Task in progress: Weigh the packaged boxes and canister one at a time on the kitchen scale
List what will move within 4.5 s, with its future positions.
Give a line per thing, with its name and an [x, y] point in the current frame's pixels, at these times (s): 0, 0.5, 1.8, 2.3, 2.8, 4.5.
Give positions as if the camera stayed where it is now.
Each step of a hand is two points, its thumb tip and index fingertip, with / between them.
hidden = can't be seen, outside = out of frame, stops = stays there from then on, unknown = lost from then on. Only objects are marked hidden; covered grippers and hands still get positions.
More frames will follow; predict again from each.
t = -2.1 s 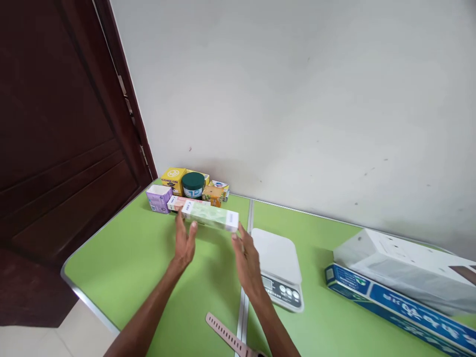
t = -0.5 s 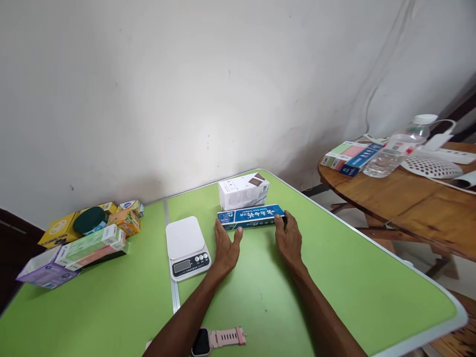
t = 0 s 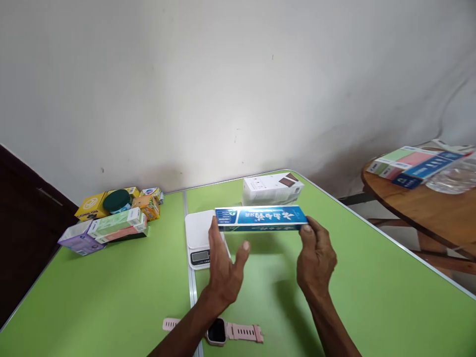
blue toothpaste box: [261, 218] [201, 227] [179, 228] [110, 220] stops
large white box with brown squares: [272, 189] [272, 189] [272, 189] [272, 189] [272, 189] [257, 203]
left hand: [242, 241]/[214, 218] [178, 240]/[165, 230] [147, 250]/[139, 237] [93, 227]/[74, 226] [97, 229]/[70, 229] unknown
right hand: [305, 226]/[301, 216] [230, 227]/[230, 219] [202, 233]/[210, 220] [128, 220]/[135, 204] [130, 226]/[141, 206] [285, 213]/[271, 207]

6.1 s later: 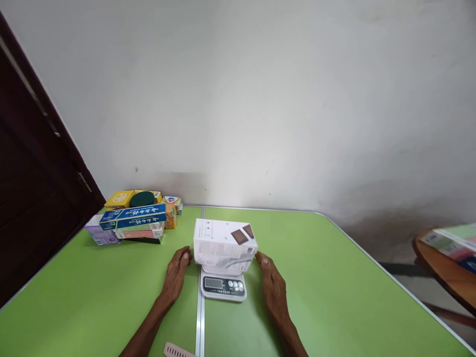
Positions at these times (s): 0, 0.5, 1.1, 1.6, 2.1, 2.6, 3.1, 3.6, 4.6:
blue toothpaste box: [134, 216] [134, 216] [134, 216] [134, 216] [134, 216] [143, 215] [182, 227] [223, 250] [224, 249]
large white box with brown squares: [225, 246] [230, 242] [137, 255] [98, 257] [91, 255] stops
left hand: [188, 254]/[193, 250] [210, 265]/[199, 239] [111, 265]/[112, 255] [77, 265]/[81, 261] [74, 254]/[51, 250] [121, 225]/[119, 209] [159, 234]/[154, 217] [201, 255]/[197, 234] [195, 257]/[190, 238]

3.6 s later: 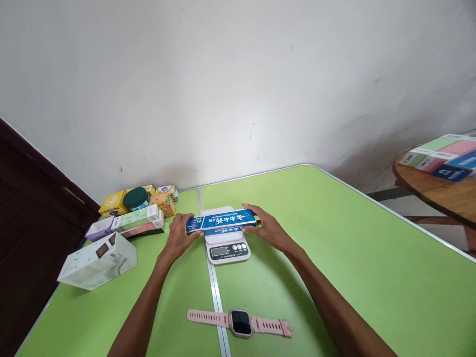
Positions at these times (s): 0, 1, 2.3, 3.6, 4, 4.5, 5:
light green and white toothpaste box: [135, 218] [135, 218] [135, 218] [135, 218] [134, 221] [146, 224] [145, 227]
blue toothpaste box: [222, 222] [222, 220] [266, 183] stops
pink and white toothpaste box: [139, 229] [139, 229] [139, 229] [139, 229] [146, 229] [158, 234] [157, 237]
left hand: [202, 232]/[195, 215] [196, 235]/[188, 220] [257, 189]/[241, 186] [139, 226]/[128, 234] [133, 226]/[121, 234] [144, 224]/[132, 236] [140, 224]/[125, 231]
right hand: [241, 227]/[242, 206] [254, 226]/[251, 214] [281, 179]/[299, 176] unknown

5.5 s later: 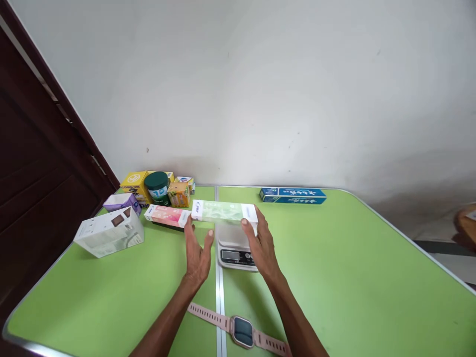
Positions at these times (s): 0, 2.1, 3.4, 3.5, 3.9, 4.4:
light green and white toothpaste box: [225, 212] [299, 183] [294, 190] stops
pink and white toothpaste box: [167, 215] [167, 215] [172, 216] [174, 212] [230, 220] [293, 180]
left hand: [206, 228]/[188, 215] [296, 199]/[272, 182] [152, 213]/[151, 212] [153, 214]/[153, 210] [213, 232]/[203, 220] [200, 223]/[201, 217]
right hand: [240, 220]/[252, 205] [313, 182]/[320, 180] [175, 225]/[195, 208] [178, 221]/[200, 202] [247, 221]/[262, 210] [275, 225]/[275, 218]

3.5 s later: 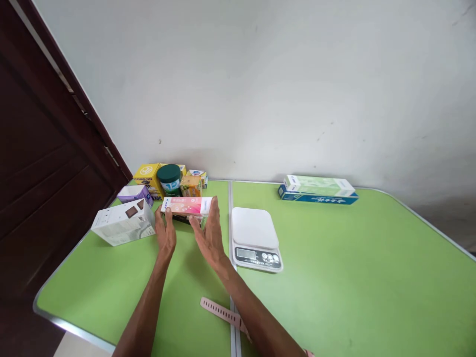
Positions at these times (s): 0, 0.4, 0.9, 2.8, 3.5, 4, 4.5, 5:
pink and white toothpaste box: [187, 206] [246, 217] [319, 176] stops
slim black and white R&O box: [184, 218] [184, 218] [184, 218] [184, 218] [182, 215] [239, 212] [251, 220] [251, 220]
left hand: [166, 208]/[165, 204] [229, 229]/[218, 215] [215, 219]/[215, 212] [280, 205]/[261, 189] [168, 209]/[161, 206] [216, 220]/[207, 207] [212, 215]/[204, 207] [211, 213]/[208, 208]
right hand: [191, 215]/[215, 197] [269, 220]/[284, 208] [299, 225]/[297, 217] unknown

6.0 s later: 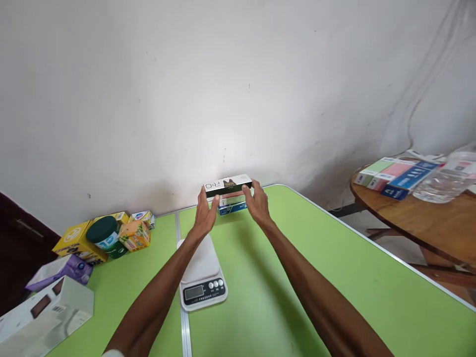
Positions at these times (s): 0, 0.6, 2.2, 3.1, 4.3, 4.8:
large white box with brown squares: [46, 317] [46, 317] [85, 294] [193, 244] [234, 223] [252, 205]
left hand: [217, 195]/[203, 186] [224, 189]/[210, 183] [36, 351]/[53, 317] [145, 267]/[153, 254] unknown
right hand: [243, 184]/[245, 179] [244, 181]/[256, 175] [82, 328]/[115, 267] [231, 243]/[228, 236] [262, 224]/[253, 217] [271, 198]/[267, 201]

